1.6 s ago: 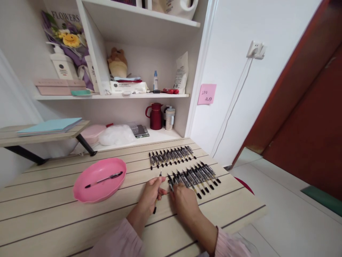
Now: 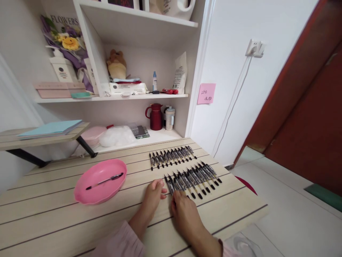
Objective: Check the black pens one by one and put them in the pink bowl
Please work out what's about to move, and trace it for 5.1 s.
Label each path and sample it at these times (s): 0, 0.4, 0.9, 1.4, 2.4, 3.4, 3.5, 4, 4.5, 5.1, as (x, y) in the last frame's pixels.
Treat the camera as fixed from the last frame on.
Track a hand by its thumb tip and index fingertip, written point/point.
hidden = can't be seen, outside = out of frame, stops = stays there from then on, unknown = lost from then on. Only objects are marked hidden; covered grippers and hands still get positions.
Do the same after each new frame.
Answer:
black pen: (105, 181) (105, 181) (105, 181) (94, 186) (131, 197) (153, 232) (148, 233) (141, 235) (142, 235) (145, 226)
clear and black pen cap: (117, 176) (117, 176) (117, 176) (124, 177) (140, 178) (183, 193) (181, 188) (171, 187) (163, 185) (162, 183)
left hand: (164, 181)/(165, 183) (166, 182)/(166, 183) (167, 182)/(167, 181) (123, 169)/(123, 164) (133, 200)/(130, 196) (154, 230)/(162, 230) (152, 224)/(159, 224) (148, 221)/(153, 217) (148, 221)/(153, 220) (149, 219)/(153, 217)
right hand: (177, 202)/(173, 203) (177, 206)/(177, 207) (180, 213)/(179, 215) (180, 220)/(179, 225) (172, 214)/(170, 221) (181, 190)/(179, 197) (177, 187)/(177, 191) (159, 187)/(161, 182) (165, 176)/(166, 179) (163, 187)/(165, 186)

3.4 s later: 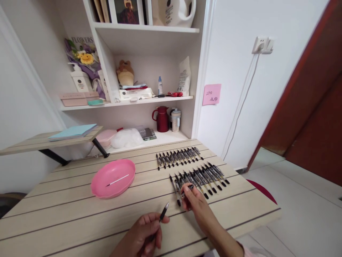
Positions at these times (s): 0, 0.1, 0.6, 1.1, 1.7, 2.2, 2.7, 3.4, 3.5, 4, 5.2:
black pen: (159, 223) (154, 224) (149, 225) (149, 225) (152, 218) (153, 224) (152, 229) stops
clear and black pen cap: (188, 190) (186, 186) (176, 185) (169, 184) (168, 181) (170, 185) stops
left hand: (160, 221)/(168, 223) (158, 217)/(165, 217) (155, 213)/(159, 211) (154, 214)/(159, 214) (156, 212)/(159, 211) (159, 215)/(163, 216) (159, 211)/(162, 217) (158, 211)/(162, 218) (157, 210)/(162, 218) (156, 209)/(159, 218) (155, 213)/(161, 215)
right hand: (185, 187)/(183, 194) (181, 184)/(181, 188) (166, 185)/(167, 181) (170, 175)/(172, 178) (169, 185)/(171, 184) (160, 192)/(163, 202) (160, 198)/(158, 206) (161, 198)/(159, 203) (160, 198)/(159, 201) (159, 196)/(156, 201) (177, 193)/(173, 194)

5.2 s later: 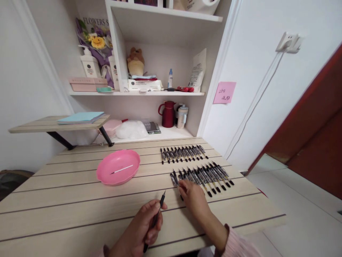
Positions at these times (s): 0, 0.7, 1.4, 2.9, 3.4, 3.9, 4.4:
black pen: (156, 218) (156, 219) (162, 204) (168, 187) (171, 187) stops
left hand: (161, 204)/(166, 207) (161, 204)/(167, 208) (168, 191)/(167, 196) (165, 176)/(163, 172) (170, 177)/(168, 173) (170, 175)/(169, 171) (172, 175)/(171, 171)
right hand: (181, 188)/(177, 188) (178, 188)/(177, 191) (187, 195)/(186, 199) (188, 201)/(189, 208) (185, 201)/(187, 208) (189, 201)/(190, 207) (189, 200)/(190, 207)

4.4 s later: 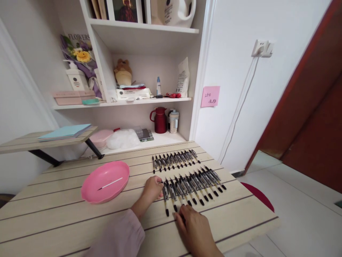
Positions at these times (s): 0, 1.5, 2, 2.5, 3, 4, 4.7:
black pen: (216, 179) (216, 179) (216, 179) (216, 179) (218, 178) (187, 194) (193, 200)
left hand: (163, 185)/(162, 181) (157, 197)/(158, 198) (156, 197)/(157, 198) (156, 196)/(157, 197) (157, 195)/(157, 197) (191, 192)/(193, 197) (198, 206)/(200, 213)

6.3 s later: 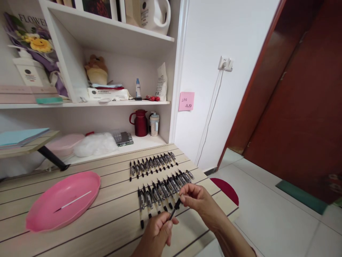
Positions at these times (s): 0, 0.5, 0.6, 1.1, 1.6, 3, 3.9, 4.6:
black pen: (172, 213) (172, 213) (172, 213) (172, 216) (166, 220) (165, 222) (164, 217) (165, 216)
clear and black pen cap: (190, 175) (190, 175) (190, 175) (190, 175) (190, 175) (190, 175) (192, 171) (174, 195)
left hand: (174, 221)/(178, 224) (173, 222)/(178, 225) (174, 222)/(177, 225) (170, 221)/(179, 223) (169, 217)/(175, 212) (168, 216)/(174, 211) (168, 213)/(173, 208) (168, 214)/(173, 211)
right hand: (181, 198)/(182, 198) (180, 198)/(177, 196) (180, 197)/(177, 196) (178, 197)/(173, 198) (174, 199)/(169, 199) (173, 204)/(170, 202) (190, 173)/(190, 175) (174, 193)/(174, 191)

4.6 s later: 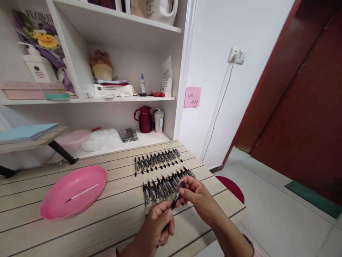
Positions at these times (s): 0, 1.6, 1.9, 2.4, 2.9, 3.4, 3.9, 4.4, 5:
black pen: (170, 212) hidden hidden hidden (84, 195) stops
black pen: (188, 173) (188, 173) (188, 173) (194, 180) (193, 176) (160, 214) (160, 206) (171, 209) (171, 212)
clear and black pen cap: (180, 191) hidden hidden hidden (92, 183) stops
thin pen refill: hidden hidden hidden hidden hidden (194, 182) (196, 182) (181, 188) (178, 194)
right hand: (180, 189)/(180, 187) (195, 208)/(193, 208) (199, 199)/(199, 203) (200, 183)/(201, 186) (196, 187)/(196, 191) (193, 187)/(193, 186) (202, 186)/(199, 180) (184, 187)/(183, 183) (178, 194)/(178, 184)

